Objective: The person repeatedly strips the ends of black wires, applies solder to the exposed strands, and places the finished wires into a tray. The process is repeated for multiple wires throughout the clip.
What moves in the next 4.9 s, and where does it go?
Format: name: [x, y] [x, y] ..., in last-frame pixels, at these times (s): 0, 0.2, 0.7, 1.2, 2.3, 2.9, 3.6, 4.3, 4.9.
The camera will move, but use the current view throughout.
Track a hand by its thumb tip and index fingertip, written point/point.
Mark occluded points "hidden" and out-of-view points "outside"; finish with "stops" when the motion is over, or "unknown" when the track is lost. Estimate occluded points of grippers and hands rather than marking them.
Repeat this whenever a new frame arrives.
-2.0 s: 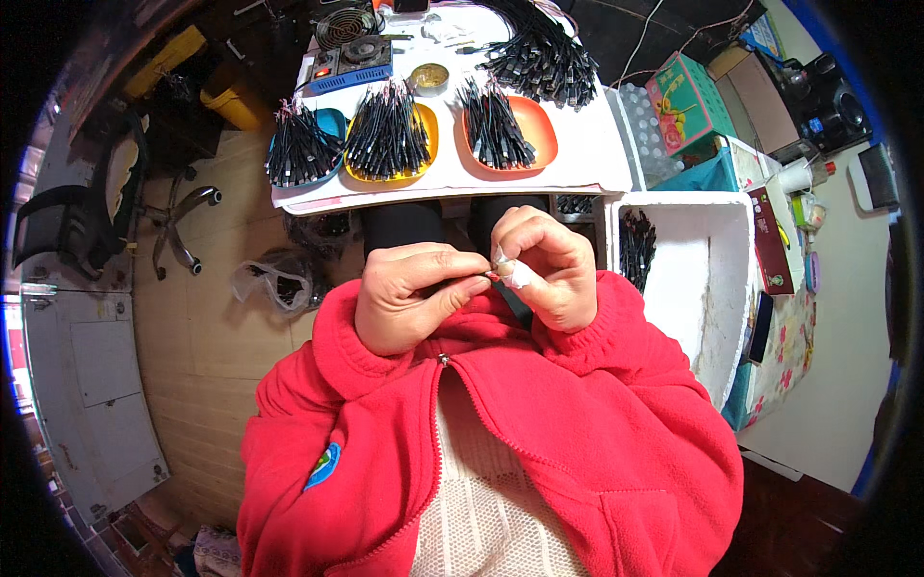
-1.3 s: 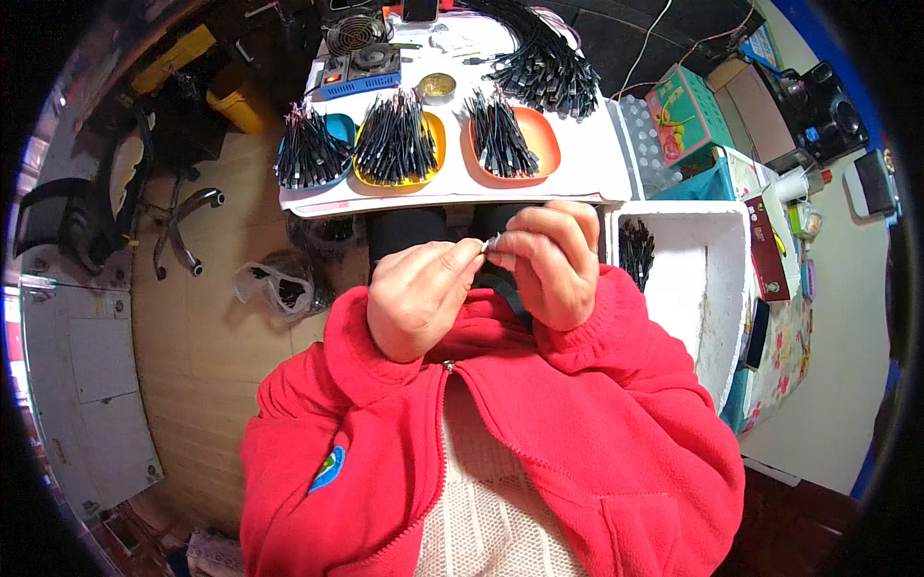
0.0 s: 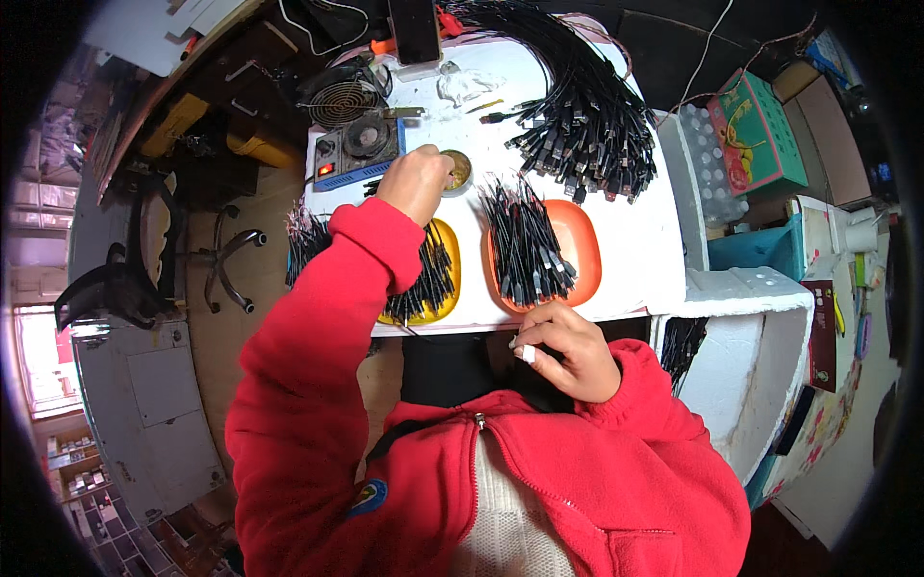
black multi-head cable bundle: [374, 188] [379, 187] [380, 186] [403, 165] [357, 137] [349, 160] [812, 472] [695, 351] hidden
left hand: [446, 178]/[440, 174] [447, 176]/[442, 174] [447, 177]/[442, 176] [398, 167]/[399, 159] [350, 136]/[352, 131] [342, 160]/[339, 149] [456, 410]/[465, 344] [364, 306]/[366, 296] [331, 238]/[316, 240]
right hand: [529, 353]/[525, 346] [530, 347]/[526, 340] [531, 340]/[526, 333] [527, 347]/[523, 341] [524, 343]/[519, 334] [521, 356]/[514, 350] [776, 484]/[758, 473] [699, 336]/[703, 351] [456, 264]/[477, 266]

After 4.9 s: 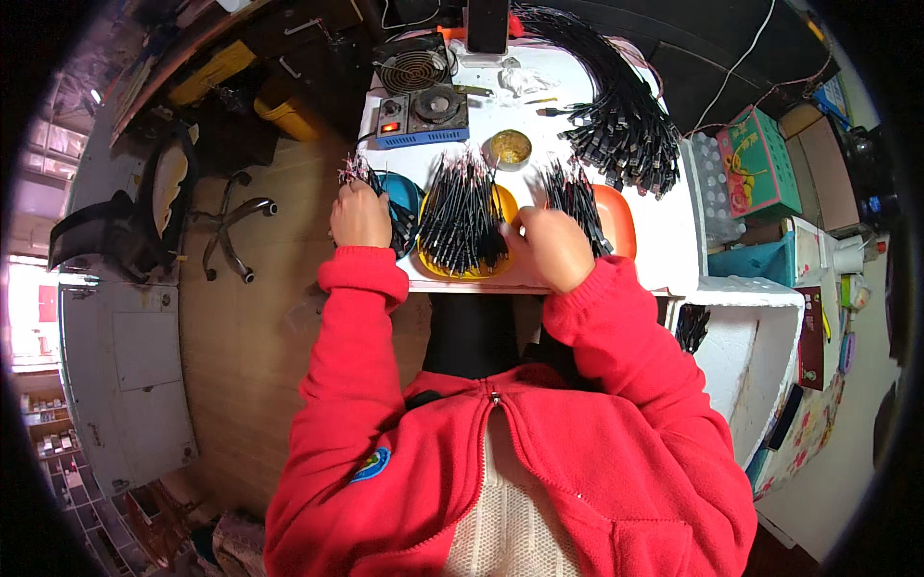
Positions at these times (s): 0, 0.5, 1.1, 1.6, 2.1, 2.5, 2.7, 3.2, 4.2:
black multi-head cable bundle: hidden [354, 206] [462, 289] [531, 308] [562, 298] [565, 316] [568, 318] [565, 307] [535, 270]
left hand: [377, 196]/[362, 196] [362, 200]/[358, 202] [462, 236]/[474, 233] [529, 283]/[541, 274] [550, 306]/[560, 295] [551, 324]/[564, 317] [552, 325]/[562, 318] [558, 326]/[567, 304] [531, 273]/[539, 265]
right hand: [510, 229]/[526, 236] [504, 202]/[513, 204] [523, 308]/[528, 305] [534, 333]/[542, 324] [581, 309]/[577, 297] [584, 307]/[576, 295] [588, 310]/[574, 296] [581, 298]/[569, 284] [591, 204]/[598, 203]

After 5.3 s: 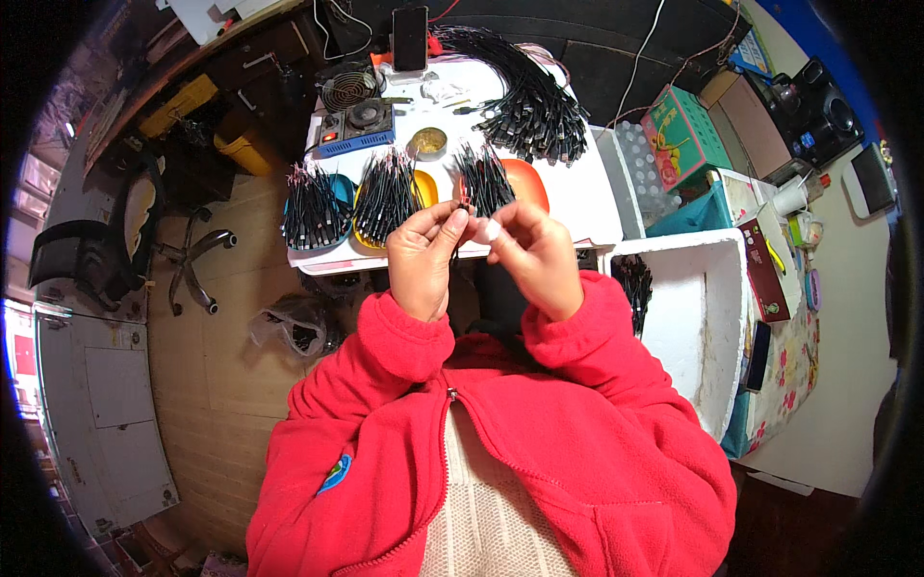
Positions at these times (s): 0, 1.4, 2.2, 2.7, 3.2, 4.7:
black multi-head cable bundle: [461, 231] [461, 224] [428, 202] [429, 226] [448, 222] [456, 228]
left hand: [459, 215]/[465, 202] [457, 229]/[467, 234] [415, 145]/[434, 148] [419, 222]/[436, 227] [441, 230]/[451, 220] [451, 230]/[467, 238]
right hand: [483, 232]/[487, 230] [516, 91]/[519, 91] [449, 282]/[464, 281] [470, 218]/[463, 220] [469, 218]/[473, 217] [467, 214]/[454, 215]

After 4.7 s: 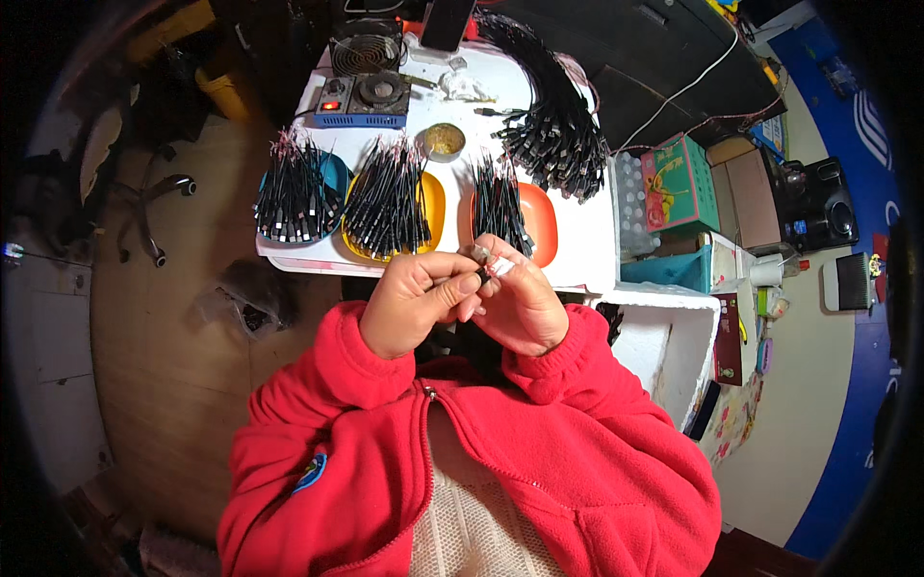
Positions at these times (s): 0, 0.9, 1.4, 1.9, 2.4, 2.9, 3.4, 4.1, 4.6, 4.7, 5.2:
black multi-head cable bundle: [481, 274] [478, 317] [486, 345] [489, 344] [488, 334] [489, 333] [483, 331] [487, 364] [482, 377] [484, 373] [488, 368]
left hand: [476, 276]/[488, 286] [474, 320]/[481, 325] [473, 351]/[474, 359] [479, 355]/[480, 355] [470, 348]/[477, 335] [469, 352]/[479, 338] [471, 341]/[472, 333] [475, 370]/[485, 365] [470, 375]/[483, 370] [470, 375]/[481, 368] [476, 366]/[481, 360]
right hand: [499, 263]/[481, 258] [486, 305]/[504, 307] [511, 356]/[514, 322] [503, 352]/[508, 341] [506, 341]/[501, 332] [495, 344]/[500, 338] [497, 342]/[502, 332] [510, 366]/[512, 363] [504, 377]/[503, 369] [501, 373]/[502, 366] [504, 373]/[514, 361]

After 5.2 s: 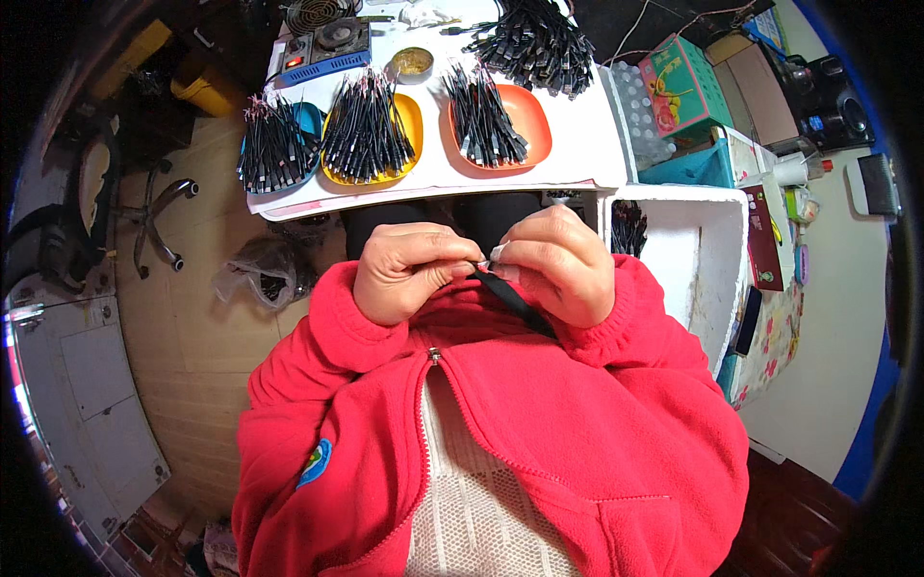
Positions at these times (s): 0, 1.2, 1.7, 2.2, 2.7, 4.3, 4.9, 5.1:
black multi-head cable bundle: [482, 265] [486, 272] [482, 228] [341, 70] [344, 77] [326, 48] stops
left hand: [470, 267]/[474, 258] [474, 276]/[488, 262] [471, 231]/[481, 220] [411, 70]/[409, 65] [409, 75]/[409, 72] [316, 45]/[318, 37] stops
right hand: [504, 270]/[507, 250] [496, 274]/[497, 255] [495, 229]/[498, 212] [504, 191]/[495, 190] [505, 189]/[493, 187] [480, 226]/[476, 227] unknown

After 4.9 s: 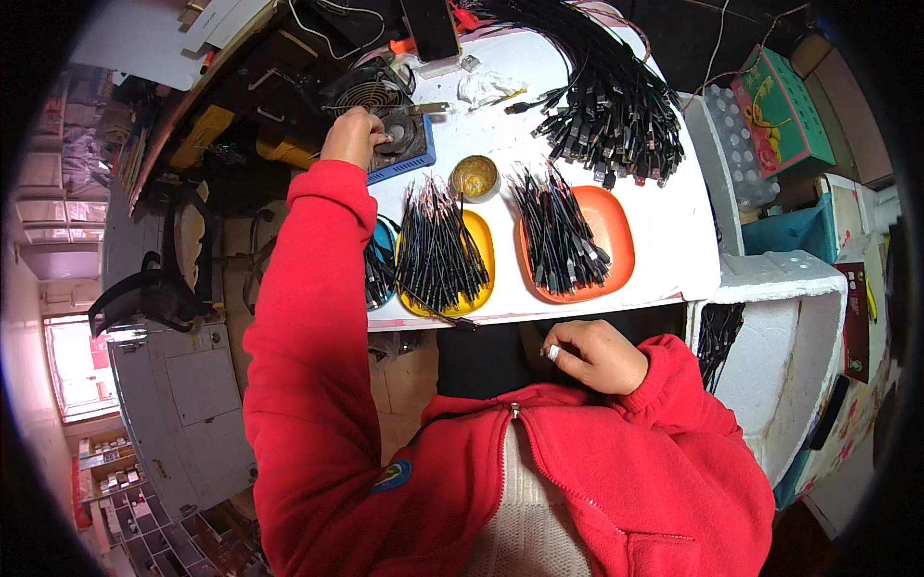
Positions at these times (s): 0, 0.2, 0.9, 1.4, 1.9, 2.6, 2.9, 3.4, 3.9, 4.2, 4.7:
black multi-head cable bundle: [390, 138] [390, 137] [480, 350] [811, 398] [721, 326] hidden hidden hidden hidden hidden hidden
short black connector wire: hidden hidden hidden hidden hidden [348, 227] [342, 264] [407, 295] [436, 339] [461, 361] [480, 354]
short black connector wire: hidden hidden hidden hidden hidden hidden hidden [475, 241] [465, 342] [469, 358] [484, 348]
left hand: [379, 139]/[378, 130] [380, 138]/[377, 129] [476, 353]/[474, 320] [451, 337]/[456, 328] [381, 302]/[381, 301] [359, 221]/[356, 222] [329, 246]/[339, 241] [400, 278]/[412, 275] [413, 297]/[423, 282] [443, 332]/[456, 313] [477, 358]/[483, 341]

